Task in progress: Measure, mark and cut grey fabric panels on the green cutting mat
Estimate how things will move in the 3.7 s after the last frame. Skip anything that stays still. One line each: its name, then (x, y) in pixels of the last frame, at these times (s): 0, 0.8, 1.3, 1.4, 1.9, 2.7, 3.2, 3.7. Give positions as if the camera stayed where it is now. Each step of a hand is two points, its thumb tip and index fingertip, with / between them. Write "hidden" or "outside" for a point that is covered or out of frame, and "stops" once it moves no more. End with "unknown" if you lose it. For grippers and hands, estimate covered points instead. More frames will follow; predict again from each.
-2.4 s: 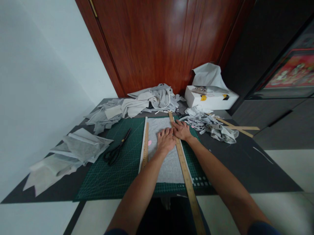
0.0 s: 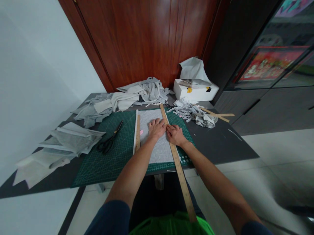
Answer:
right hand: (167, 131)/(165, 127) (168, 132)/(165, 127) (168, 131)/(165, 127) (168, 131)/(165, 127) (168, 132)/(165, 127) (168, 131)/(165, 127) (175, 129)/(169, 125) (171, 130)/(167, 126)

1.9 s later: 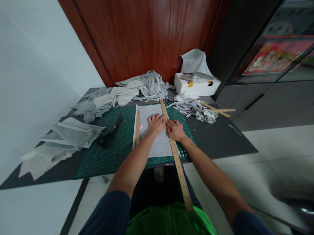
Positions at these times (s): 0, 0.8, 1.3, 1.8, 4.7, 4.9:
pink tailor's chalk: (141, 127) (141, 127) (141, 127) (141, 127) (169, 118) (170, 118)
left hand: (163, 120)/(164, 115) (163, 120)/(163, 115) (163, 120)/(164, 115) (163, 120)/(164, 115) (166, 125)/(167, 121) (166, 123)/(166, 121)
right hand: (167, 127)/(165, 122) (167, 127)/(164, 123) (174, 125)/(169, 120) (171, 126)/(166, 122) (169, 117)/(169, 117) (170, 118)/(169, 118)

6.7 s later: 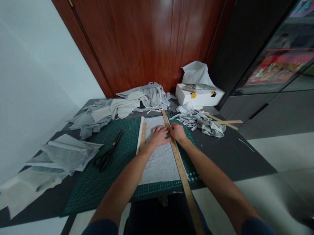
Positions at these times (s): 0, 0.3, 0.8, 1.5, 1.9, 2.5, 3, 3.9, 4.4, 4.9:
pink tailor's chalk: (171, 127) (170, 124) (169, 119) (167, 116) (168, 116) (167, 117) (167, 118) (168, 117) (169, 118) (169, 119)
left hand: (170, 138)/(171, 133) (170, 138)/(170, 133) (170, 138)/(171, 132) (169, 132)/(170, 134) (168, 132)/(167, 127) stops
right hand: (172, 127)/(170, 128) (171, 123)/(169, 124) (169, 119)/(167, 120) (168, 116)/(166, 117) (168, 116)/(166, 117) (168, 116)/(166, 117) (168, 117)/(167, 118) (168, 117)/(166, 118) (169, 119)/(167, 120) (169, 121)/(168, 121)

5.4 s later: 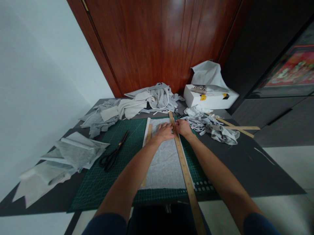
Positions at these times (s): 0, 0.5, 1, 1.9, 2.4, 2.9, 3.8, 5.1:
pink tailor's chalk: (177, 123) (178, 125) (178, 128) (181, 135) (182, 137) (183, 140) (186, 146) (191, 160)
left hand: (174, 134)/(175, 128) (175, 136)/(176, 130) (175, 138)/(176, 133) (175, 141)/(177, 138) (177, 146)/(177, 140) (180, 150)/(179, 144) (183, 158)/(180, 149) (184, 164)/(182, 157)
right hand: (177, 124)/(176, 124) (177, 126)/(176, 127) (178, 129)/(177, 130) (180, 135)/(179, 136) (182, 138)/(180, 138) (183, 141)/(182, 141) (185, 147)/(183, 147) (191, 161)/(188, 161)

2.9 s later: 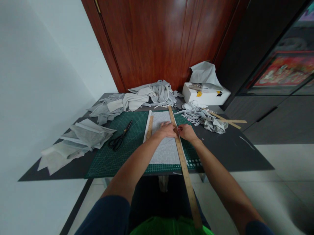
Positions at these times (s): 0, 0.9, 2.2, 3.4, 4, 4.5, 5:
pink tailor's chalk: (180, 129) (182, 134) (185, 144) (190, 156) (191, 146) (187, 132) (186, 132)
left hand: (176, 137)/(176, 132) (178, 143)/(176, 137) (179, 147)/(178, 143) (181, 154)/(182, 140) (182, 153)/(181, 139) (177, 141)/(178, 144) (175, 139)/(179, 142)
right hand: (179, 130)/(178, 130) (181, 134)/(179, 135) (184, 145)/(183, 145) (188, 157)/(186, 158) (192, 146)/(190, 146) (189, 133)/(187, 131) (186, 134)/(183, 130)

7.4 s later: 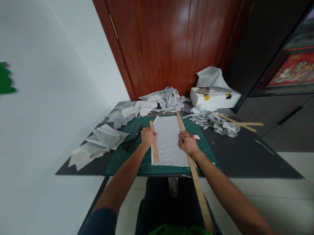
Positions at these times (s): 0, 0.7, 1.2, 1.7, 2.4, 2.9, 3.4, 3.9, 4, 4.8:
long wooden ruler: (190, 159) (190, 159) (190, 159) (190, 159) (190, 159) (190, 159) (190, 159) (192, 158) (192, 158) (200, 160)
short wooden ruler: (154, 140) (154, 141) (153, 140) (164, 138) (157, 135) (153, 135) (152, 133) stops
left hand: (154, 132)/(152, 131) (155, 132)/(152, 130) (154, 131)/(154, 128) (165, 129)/(168, 127) (158, 130)/(160, 127) (154, 132)/(156, 128) (167, 134)/(163, 130) stops
right hand: (182, 140)/(178, 136) (181, 140)/(178, 136) (182, 140)/(178, 136) (181, 139)/(178, 136) (182, 140)/(178, 136) (182, 140)/(178, 136) (182, 139)/(178, 134) (184, 137)/(185, 135) (184, 137)/(185, 135) (189, 137)/(189, 137)

